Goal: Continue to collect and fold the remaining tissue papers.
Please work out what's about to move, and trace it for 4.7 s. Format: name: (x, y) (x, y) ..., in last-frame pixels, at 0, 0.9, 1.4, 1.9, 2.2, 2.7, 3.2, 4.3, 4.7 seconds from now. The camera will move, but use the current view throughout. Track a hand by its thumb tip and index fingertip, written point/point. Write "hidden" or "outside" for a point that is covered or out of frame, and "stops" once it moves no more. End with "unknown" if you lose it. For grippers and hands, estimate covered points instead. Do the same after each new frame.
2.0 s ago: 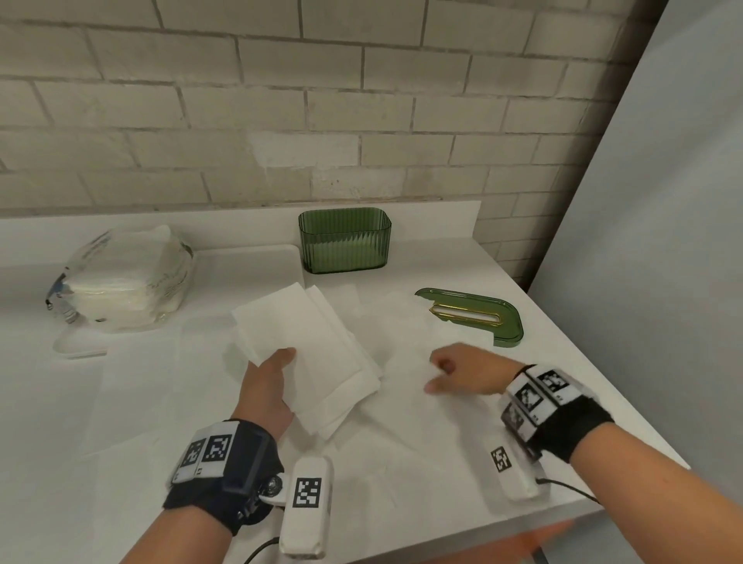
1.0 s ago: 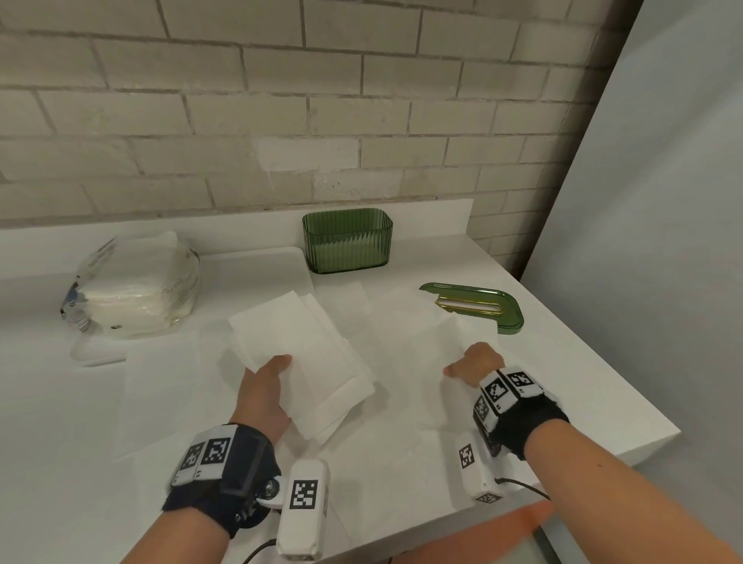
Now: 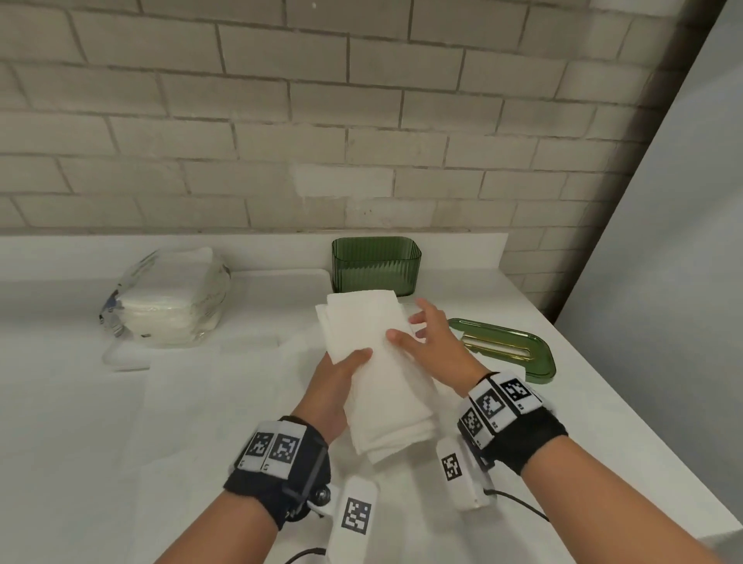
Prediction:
stack of white tissues: (375, 370) (385, 351) (391, 335) (364, 326) (369, 336) (398, 354) (404, 377) (407, 333) (400, 350)
left hand: (371, 349)/(374, 336) (391, 352)/(378, 335) (403, 343)/(393, 330) (372, 331)/(363, 322) (380, 337)/(378, 327) (384, 382)/(370, 351) (390, 387)/(381, 364) (396, 330)/(365, 299) (410, 349)/(407, 325)
right hand: (386, 329)/(410, 300) (399, 361)/(400, 324) (393, 350)/(397, 315) (401, 365)/(406, 340) (400, 355)/(390, 337) (429, 352)/(424, 336) (428, 385)/(429, 363) (410, 334)/(407, 305) (399, 363)/(391, 337)

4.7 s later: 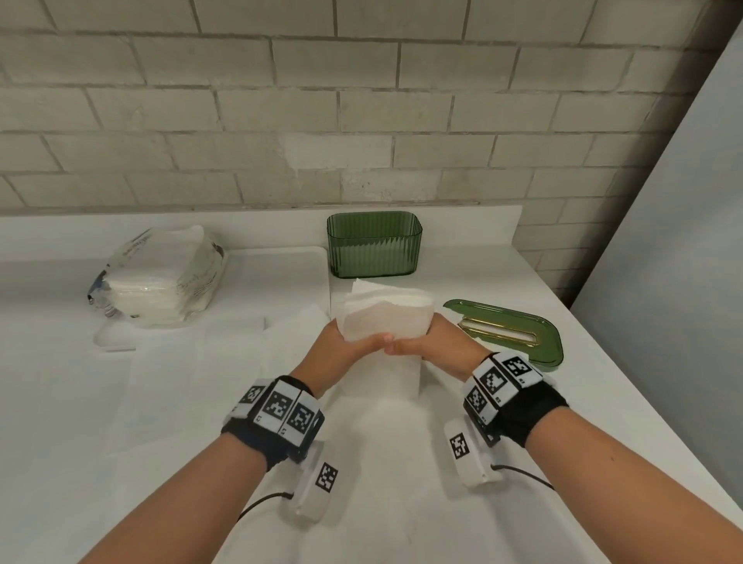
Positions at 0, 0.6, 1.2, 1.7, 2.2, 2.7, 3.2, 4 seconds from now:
stack of white tissues: (383, 335) (386, 326) (369, 310) (385, 316) (388, 339) (396, 352) (394, 334) (393, 330)
left hand: (392, 335)/(391, 308) (393, 326)/(372, 296) (365, 312)/(360, 296) (355, 320)/(331, 292) (360, 337)/(350, 311) (373, 357)/(354, 326) (374, 320)/(348, 278) (397, 336)/(391, 318)
right hand: (381, 349)/(376, 321) (387, 335)/(385, 312) (391, 356)/(391, 336) (418, 327)/(415, 313) (421, 335)/(415, 320) (422, 365)/(419, 348) (425, 329)/(420, 316) (396, 357)/(392, 329)

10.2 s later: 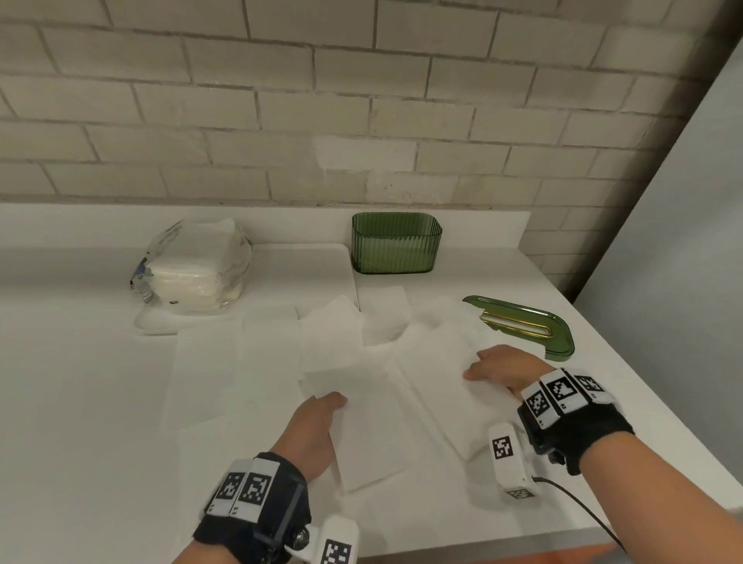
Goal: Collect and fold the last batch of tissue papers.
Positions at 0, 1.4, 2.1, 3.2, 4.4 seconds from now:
stack of white tissues: (360, 421) (339, 361) (378, 359) (355, 368) (375, 364)
left hand: (348, 401)/(360, 393) (312, 337)/(320, 340) (335, 326)/(353, 325) (342, 361)/(342, 349) (357, 356)/(359, 348)
right hand: (463, 373)/(473, 373) (457, 322)/(444, 300) (409, 324)/(399, 335) (402, 320)/(400, 326) (536, 241)/(538, 246)

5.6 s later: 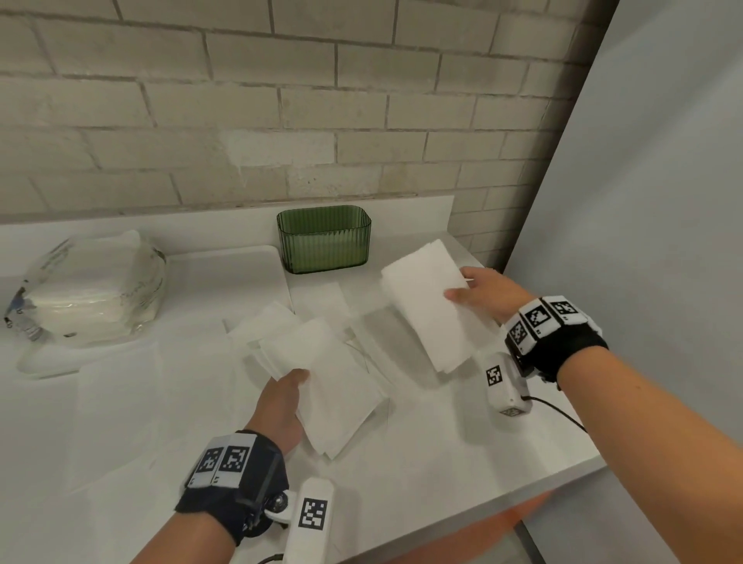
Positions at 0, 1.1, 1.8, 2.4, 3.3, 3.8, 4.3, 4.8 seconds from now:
stack of white tissues: (325, 383) (328, 366) (306, 372) (319, 389) (323, 389) (322, 384) (343, 358) (336, 339)
few white tissue sheets: (432, 305) (380, 285) hidden hidden hidden hidden hidden hidden
white tissue sheet: hidden hidden (454, 351) (472, 335) (430, 382) (462, 353) hidden hidden
left hand: (309, 373)/(311, 367) (306, 345)/(314, 341) (296, 360)/(299, 355) (309, 377)/(313, 374) (315, 374)/(318, 372) (312, 369)/(316, 368) (316, 317)/(349, 322) (338, 324)/(334, 315)
right hand: (444, 291)/(443, 283) (389, 272)/(394, 262) (462, 344)/(484, 348) (488, 321)/(495, 320) (436, 379)/(475, 373) (469, 331)/(479, 328) (343, 317)/(353, 327) (348, 327)/(343, 312)

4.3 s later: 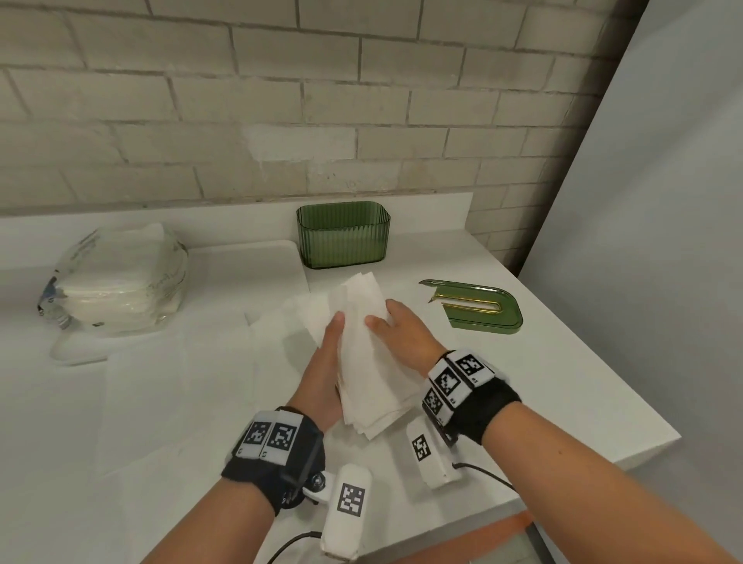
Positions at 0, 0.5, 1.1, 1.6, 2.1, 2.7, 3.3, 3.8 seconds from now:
stack of white tissues: (366, 354) (359, 334) (350, 309) (352, 333) (344, 303) (354, 361) (339, 313) (361, 315)
left hand: (341, 312)/(372, 318) (362, 320)/(357, 310) (363, 322)/(352, 302) (355, 329)/(348, 316) (316, 300)/(316, 286) (330, 384)/(325, 365) (329, 327)/(310, 316) (354, 314)/(333, 290)
right hand: (366, 313)/(374, 323) (371, 323)/(366, 307) (364, 326)/(369, 291) (362, 344)/(357, 317) (378, 317)/(370, 297) (387, 365)/(386, 346) (377, 319)/(372, 305) (366, 308)/(358, 290)

